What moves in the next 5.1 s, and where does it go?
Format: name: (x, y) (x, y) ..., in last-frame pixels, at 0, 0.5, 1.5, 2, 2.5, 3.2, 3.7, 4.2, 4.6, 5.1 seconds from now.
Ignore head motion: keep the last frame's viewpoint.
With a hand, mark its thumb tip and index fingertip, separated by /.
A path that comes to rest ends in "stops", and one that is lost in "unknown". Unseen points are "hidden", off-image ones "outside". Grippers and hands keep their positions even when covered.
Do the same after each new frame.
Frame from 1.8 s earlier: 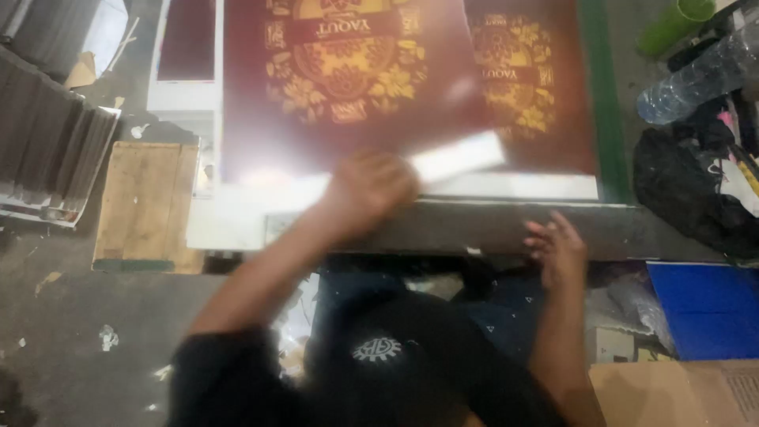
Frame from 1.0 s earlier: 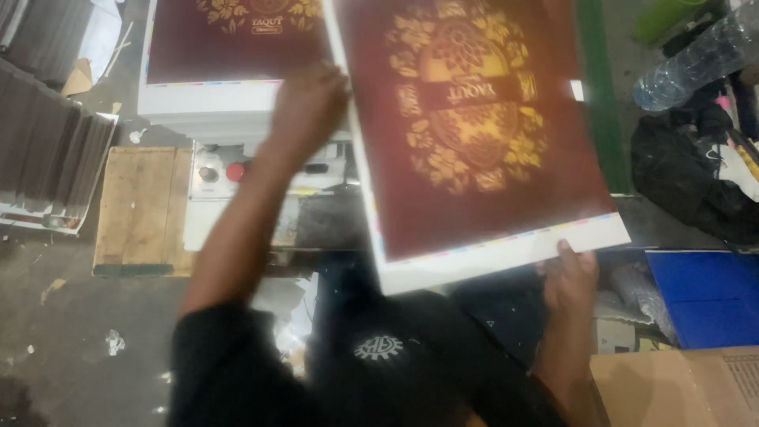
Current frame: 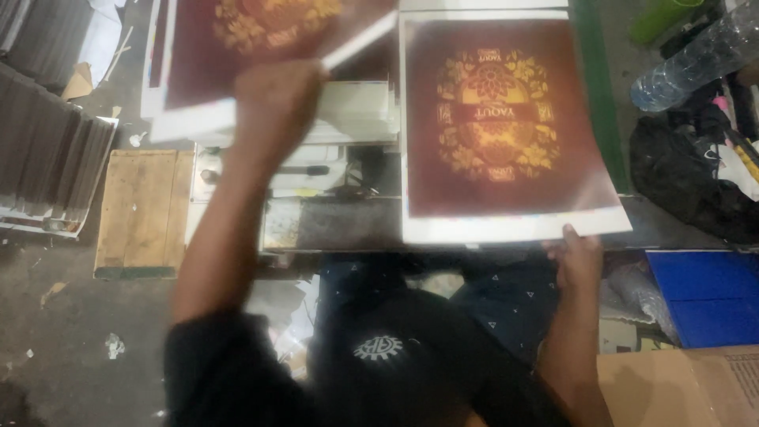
maroon and gold printed sheet: (496, 117) outside outside outside hidden hidden hidden hidden hidden hidden
maroon and gold printed sheet: (273, 30) (328, 52) (508, 130) (493, 138) (492, 90) outside outside outside hidden hidden
maroon and gold printed sheet: hidden (173, 40) outside (248, 14) (268, 11) (320, 55) (447, 90) (515, 141) (497, 120) (492, 51)
maroon and gold printed sheet: hidden hidden hidden hidden hidden (173, 56) (173, 56) outside (262, 13) (260, 2)
left hand: (319, 69)/(317, 83) (437, 207)/(431, 202) (333, 121)/(313, 85) (287, 66)/(291, 64) (324, 110)/(307, 116) (436, 196)/(437, 178) (362, 141)/(366, 122) (316, 115)/(314, 99) (310, 113)/(311, 113) (303, 105)/(308, 99)
right hand: (567, 226)/(566, 220) (523, 225)/(521, 207) (611, 261)/(598, 254) (581, 267)/(579, 258) (571, 197)/(571, 189) (494, 214)/(487, 198) unknown

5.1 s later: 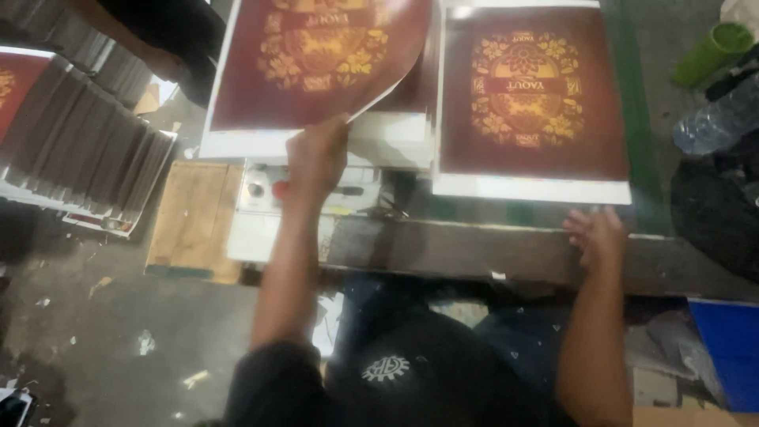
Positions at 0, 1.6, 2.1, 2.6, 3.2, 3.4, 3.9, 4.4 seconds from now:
maroon and gold printed sheet: (320, 42) (525, 180) (523, 112) outside outside outside hidden hidden
maroon and gold printed sheet: hidden (328, 40) (332, 32) (346, 19) (494, 133) (527, 124) (519, 146) (517, 106)
maroon and gold printed sheet: hidden hidden hidden (260, 11) (260, 11) (260, 11) (299, 43) (322, 29)
left hand: (345, 131)/(350, 126) (371, 137)/(355, 131) (365, 143)/(350, 130) (404, 142)/(404, 136) (423, 185)/(415, 164) (396, 159)/(360, 105) (358, 141)/(343, 129) (349, 115)/(351, 119)
right hand: (595, 209)/(588, 208) (609, 300)/(605, 295) (591, 208)/(590, 205) (534, 238)/(529, 223) (591, 273)/(598, 254) (617, 272)/(620, 261) (606, 262)/(614, 246) (590, 228)/(592, 224)

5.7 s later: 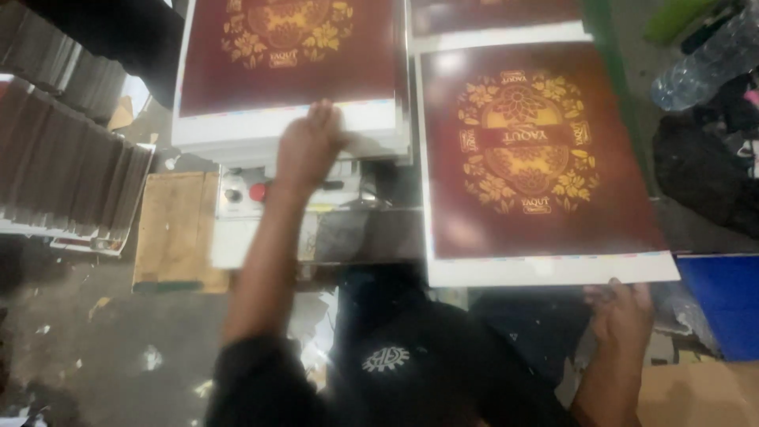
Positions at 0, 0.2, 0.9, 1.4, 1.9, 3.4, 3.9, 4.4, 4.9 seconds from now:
maroon and gold printed sheet: (524, 145) (525, 144) (494, 69) (494, 69) (494, 69) hidden hidden hidden hidden
maroon and gold printed sheet: (287, 26) (290, 35) (282, 21) (280, 22) (423, 85) (500, 34) (500, 34) (500, 34) hidden
maroon and gold printed sheet: hidden hidden hidden hidden (243, 28) (282, 11) (285, 15) (406, 54) (523, 106)
left hand: (351, 139)/(330, 108) (343, 129)/(326, 119) (344, 137)/(328, 102) (308, 105)/(310, 101) (459, 246)/(463, 210) (331, 121)/(327, 115) (296, 87)/(300, 91) (465, 218)/(465, 199) (353, 161)/(321, 121)
right hand: (613, 280)/(616, 265) (611, 273)/(615, 257) (591, 206)/(601, 196) (546, 246)/(546, 230) (512, 220)/(505, 211) (555, 220)/(557, 205) (532, 230)/(528, 215) (496, 190)/(487, 182) (602, 226)/(608, 213)

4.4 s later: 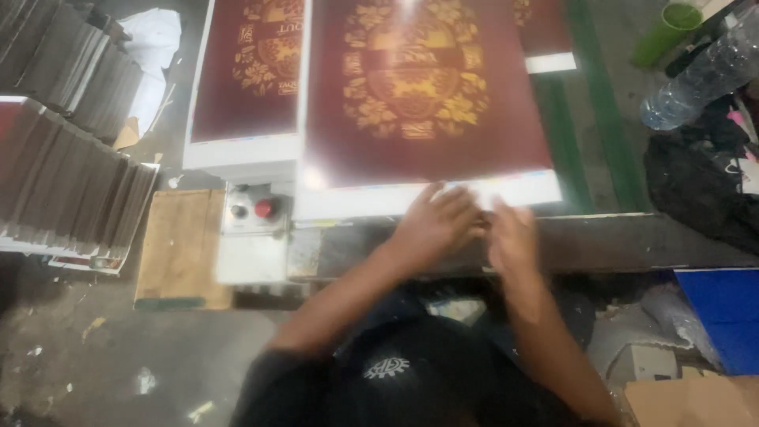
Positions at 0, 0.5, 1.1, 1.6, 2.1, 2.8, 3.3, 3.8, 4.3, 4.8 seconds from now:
maroon and gold printed sheet: (415, 69) (524, 120) (494, 78) (492, 36) (492, 36) hidden hidden hidden hidden hidden
maroon and gold printed sheet: (259, 47) (259, 47) (277, 34) (286, 36) (418, 85) (523, 142) (503, 83) (532, 27) hidden hidden
maroon and gold printed sheet: hidden hidden hidden hidden (262, 87) (293, 69) (291, 71) (362, 52) (493, 116) (525, 148)
maroon and gold printed sheet: hidden hidden hidden hidden hidden hidden hidden (224, 98) (224, 98) (300, 70)
left hand: (469, 226)/(469, 207) (361, 172)/(331, 132) (346, 180)/(334, 159) (316, 123)/(320, 119) (464, 243)/(467, 219) (317, 183)/(324, 174) (312, 192)/(320, 178) (453, 213)/(454, 189) (390, 221)/(382, 190) (326, 178)/(329, 173)
right hand: (499, 201)/(490, 193) (604, 239)/(610, 226) (573, 167)/(570, 165) (531, 222)/(528, 208) (525, 216)/(522, 205) (613, 252)/(620, 240) (579, 169)/(581, 167) (498, 218)/(492, 203) (603, 253)/(605, 235) (621, 267)/(629, 255)

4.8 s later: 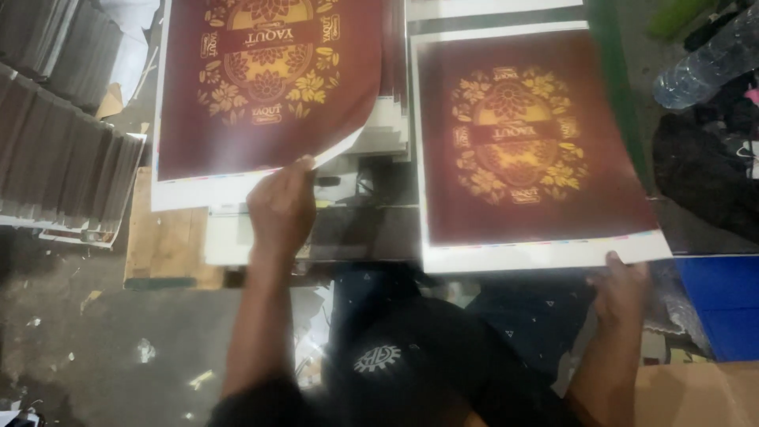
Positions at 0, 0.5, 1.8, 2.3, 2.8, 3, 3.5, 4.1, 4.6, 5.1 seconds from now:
maroon and gold printed sheet: (517, 138) (500, 77) (500, 77) hidden hidden hidden hidden hidden hidden hidden
maroon and gold printed sheet: (270, 50) (267, 56) (525, 141) (514, 124) (521, 53) (521, 53) (521, 53) hidden hidden hidden
maroon and gold printed sheet: hidden hidden (279, 20) (285, 16) (305, 30) (362, 58) (443, 100) (522, 146) (510, 108) (514, 40)
maroon and gold printed sheet: hidden hidden hidden hidden (181, 28) (181, 28) (181, 28) (282, 19) (300, 36) (345, 67)
left hand: (306, 167)/(309, 162) (315, 175)/(317, 170) (343, 135)/(314, 95) (320, 101)/(315, 102) (362, 156)/(358, 151) (441, 218)/(439, 206) (357, 133)/(368, 123) (320, 118)/(305, 108) (341, 132)/(338, 137) (437, 211)/(428, 205)
right hand: (612, 254)/(622, 241) (581, 189)/(589, 181) (623, 271)/(631, 255) (599, 234)/(602, 223) (564, 209)/(570, 196) (500, 219)/(493, 198) (573, 231)/(576, 216) (623, 270)/(630, 257) (590, 218)/(594, 208) (522, 222)/(519, 205)

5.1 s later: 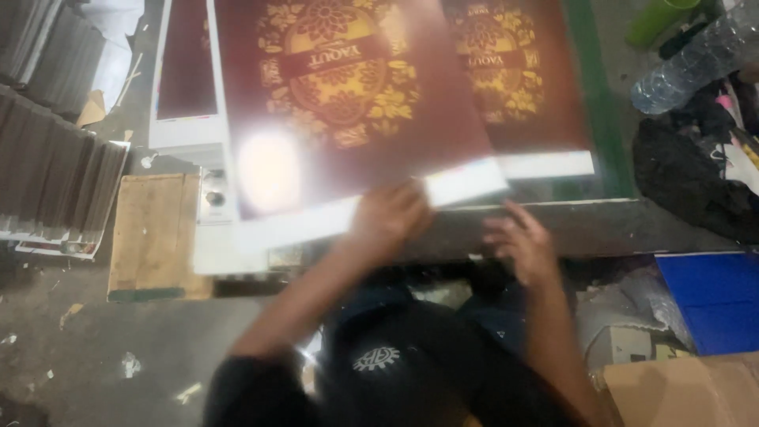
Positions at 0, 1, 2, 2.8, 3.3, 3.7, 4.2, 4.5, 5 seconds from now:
maroon and gold printed sheet: (338, 69) (505, 144) (491, 87) (491, 87) hidden hidden hidden hidden hidden
maroon and gold printed sheet: (186, 53) (272, 35) (266, 18) (378, 65) (497, 109) (519, 142) (491, 89) (485, 64) (485, 64)
maroon and gold printed sheet: hidden hidden hidden (207, 28) (207, 28) (280, 35) (275, 39) (297, 52) (392, 84)
left hand: (429, 212)/(420, 206) (322, 132)/(313, 101) (278, 93)/(280, 99) (464, 230)/(459, 218) (352, 146)/(330, 116) (330, 141)/(325, 127) (323, 138)/(323, 131) (367, 165)/(361, 156) (442, 212)/(437, 189)
right hand: (511, 221)/(508, 205) (611, 273)/(613, 259) (574, 213)/(584, 203) (481, 207)/(475, 207) (592, 248)/(597, 230) (607, 261)/(613, 245) (572, 184)/(574, 177) (540, 206)/(543, 196) (522, 212)/(518, 204)

